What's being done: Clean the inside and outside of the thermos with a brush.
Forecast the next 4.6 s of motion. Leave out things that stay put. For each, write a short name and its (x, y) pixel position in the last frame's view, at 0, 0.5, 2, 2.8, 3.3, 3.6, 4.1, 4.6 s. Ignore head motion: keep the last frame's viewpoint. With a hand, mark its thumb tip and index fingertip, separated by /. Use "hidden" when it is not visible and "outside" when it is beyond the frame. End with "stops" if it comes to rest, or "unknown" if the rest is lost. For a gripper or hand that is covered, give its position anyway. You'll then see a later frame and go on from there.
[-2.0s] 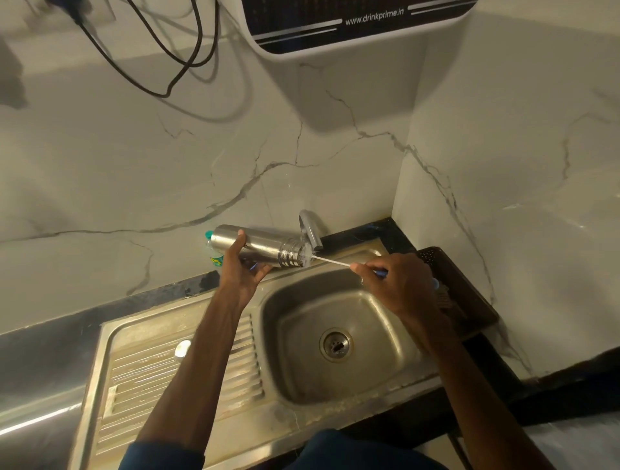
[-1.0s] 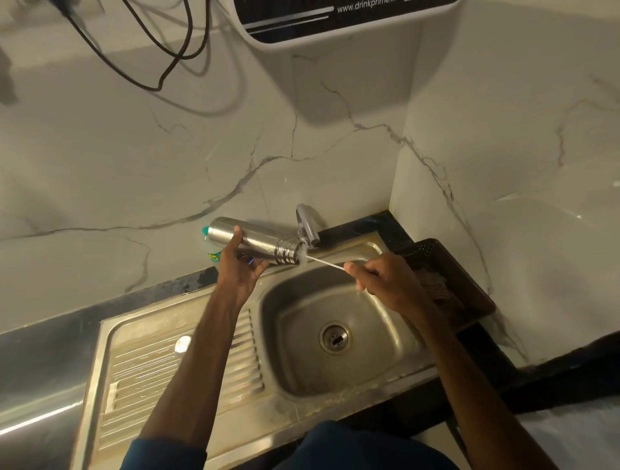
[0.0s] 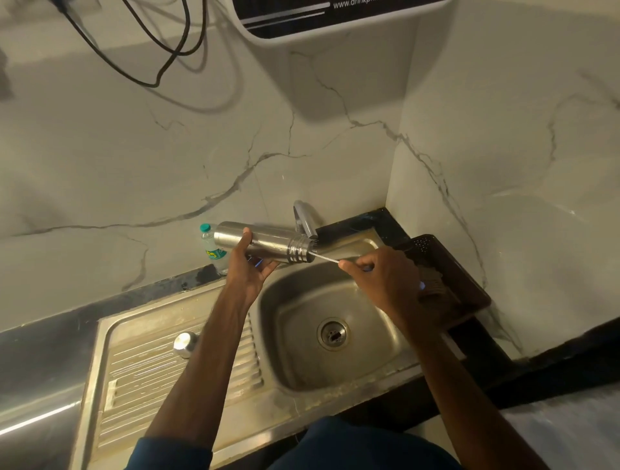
blue and white bottle brush: (322, 257) (323, 260) (334, 270) (335, 272) (340, 269) (338, 263) (338, 259) (345, 263)
left hand: (253, 233)/(258, 242) (259, 234)/(260, 244) (256, 237)/(252, 245) (263, 242)/(258, 250) (260, 241)/(257, 250) (264, 238)/(262, 248) stops
right hand: (342, 259)/(357, 277) (342, 265)/(353, 274) (365, 276)/(372, 293) (363, 274)/(369, 276) (371, 270)/(377, 272) (361, 262)/(368, 265) (370, 259)/(377, 261) (378, 262)/(386, 266)

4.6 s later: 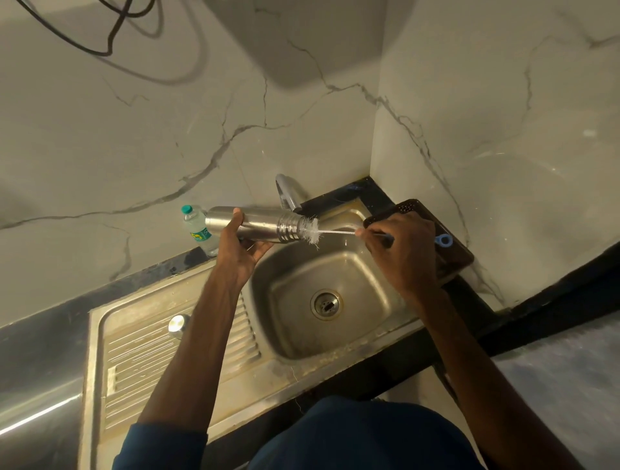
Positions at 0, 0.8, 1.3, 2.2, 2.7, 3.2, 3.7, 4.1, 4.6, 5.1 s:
blue and white bottle brush: (328, 232) (336, 234) (326, 235) (314, 242) (315, 239) (321, 241) (327, 245) (319, 244) stops
right hand: (361, 228)/(370, 231) (370, 233)/(378, 233) (353, 248)/(360, 231) (354, 251)/(364, 264) (356, 257)/(364, 249) (362, 253)/(366, 259) (376, 265)/(383, 268) (362, 262)/(372, 256) (365, 272)/(375, 261) (365, 271)/(375, 260)

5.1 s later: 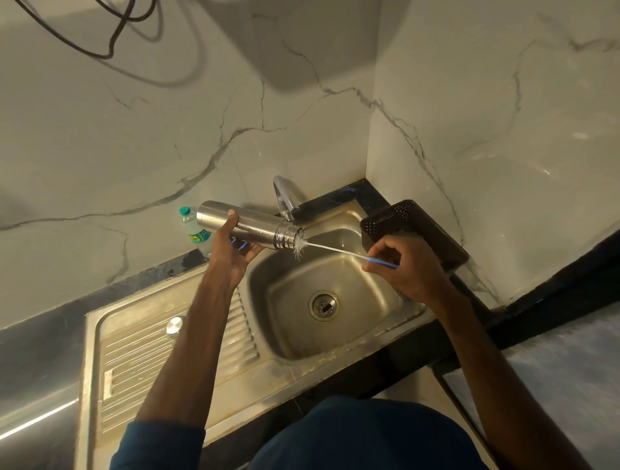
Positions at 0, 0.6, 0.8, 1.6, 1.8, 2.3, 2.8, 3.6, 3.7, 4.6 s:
stainless steel thermos: (249, 226) (251, 227) (249, 227) (263, 229) (254, 226) (254, 223) (234, 214) (261, 240) (272, 245) (247, 258)
blue and white bottle brush: (317, 246) (315, 242) (314, 242) (321, 242) (328, 237) (330, 243) (337, 246) (339, 235) (337, 230) (301, 235)
left hand: (240, 216)/(243, 225) (242, 216)/(242, 227) (241, 217)/(241, 228) (252, 217)/(254, 227) (244, 214)/(249, 224) (240, 205)/(253, 211) (225, 202)/(233, 207) (250, 214)/(264, 224) (260, 220)/(271, 230) (229, 229)/(262, 236)
right hand: (362, 268)/(372, 258) (366, 253)/(371, 264) (360, 262)/(371, 264) (358, 255)/(362, 248) (379, 249)/(383, 242) (375, 256)/(381, 276) (387, 263)/(390, 283) (383, 258)/(378, 270) (381, 256)/(375, 267) (340, 269)/(328, 272)

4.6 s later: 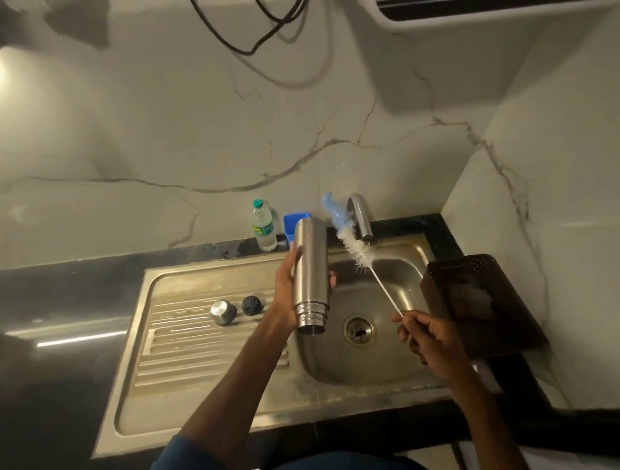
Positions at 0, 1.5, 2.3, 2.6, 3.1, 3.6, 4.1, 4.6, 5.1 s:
stainless steel thermos: (311, 274) (318, 241) (328, 247) (309, 239) (318, 248) (322, 249) (309, 236) (326, 247) (323, 246)
blue and white bottle brush: (372, 269) (370, 281) (366, 238) (353, 286) (369, 231) (365, 240) (357, 286) (371, 218) (366, 243)
left hand: (305, 243)/(330, 256) (305, 220)/(325, 229) (315, 218)/(335, 232) (284, 229)/(318, 226) (305, 219)/(328, 228) (310, 217)/(328, 232) (307, 214)/(327, 207) (314, 215)/(329, 226) (312, 212)/(327, 225)
right hand: (406, 319)/(392, 318) (404, 310)/(394, 325) (388, 259)/(396, 283) (385, 302)/(404, 324) (387, 250)/(394, 274) (394, 261)/(406, 283) (390, 295)/(412, 318) (396, 239)/(407, 263) (399, 261)/(413, 286)

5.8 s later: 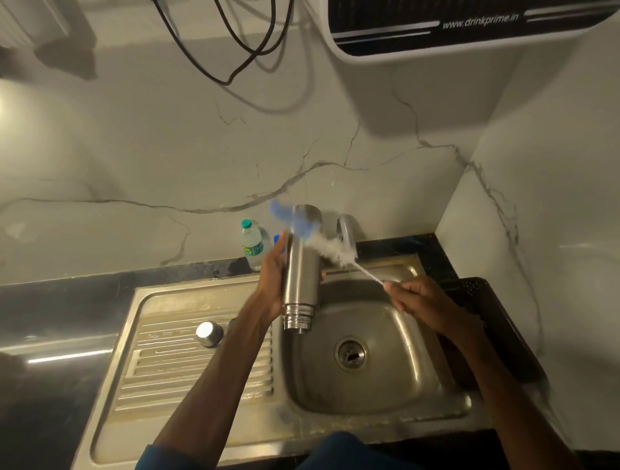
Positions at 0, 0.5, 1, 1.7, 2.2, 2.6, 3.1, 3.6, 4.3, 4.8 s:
stainless steel thermos: (302, 268) (297, 261) (305, 268) (309, 267) (312, 269) (306, 261) (307, 263) (314, 271) (309, 281) (313, 267)
blue and white bottle brush: (356, 265) (347, 309) (355, 279) (353, 280) (375, 242) (356, 307) (356, 297) (360, 264) (370, 257) (366, 250)
left hand: (290, 242)/(309, 256) (273, 231)/(315, 240) (295, 241)/(315, 252) (299, 244)/(319, 254) (298, 233)/(319, 245) (294, 234)/(310, 241) (305, 226)/(321, 226) (303, 235)/(325, 239) (325, 262)/(310, 232) (335, 282)/(314, 227)
right hand: (388, 283)/(401, 311) (384, 315)/(404, 342) (387, 292)/(405, 323) (386, 293)/(402, 323) (402, 263)/(408, 292) (391, 312)/(410, 337) (390, 304)/(406, 331) (395, 282)/(404, 309) (400, 281)/(413, 314) (399, 272)/(417, 304)

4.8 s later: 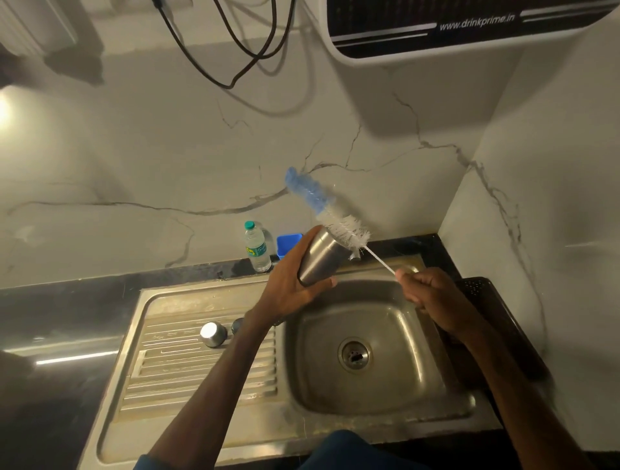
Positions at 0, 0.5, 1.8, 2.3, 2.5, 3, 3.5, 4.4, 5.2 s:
left hand: (337, 282)/(316, 227) (331, 279)/(311, 228) (324, 287)/(316, 239) (327, 286)/(319, 233) (334, 283)/(321, 230) (338, 285)/(326, 229) (334, 281)/(323, 232) (345, 280)/(325, 226) (337, 285)/(326, 232)
right hand: (400, 271)/(418, 303) (402, 281)/(422, 312) (398, 278)/(423, 307) (398, 279)/(420, 308) (394, 278)/(417, 308) (395, 278)/(413, 311) (391, 279)/(408, 312) (396, 281)/(414, 314) (389, 276)/(408, 308)

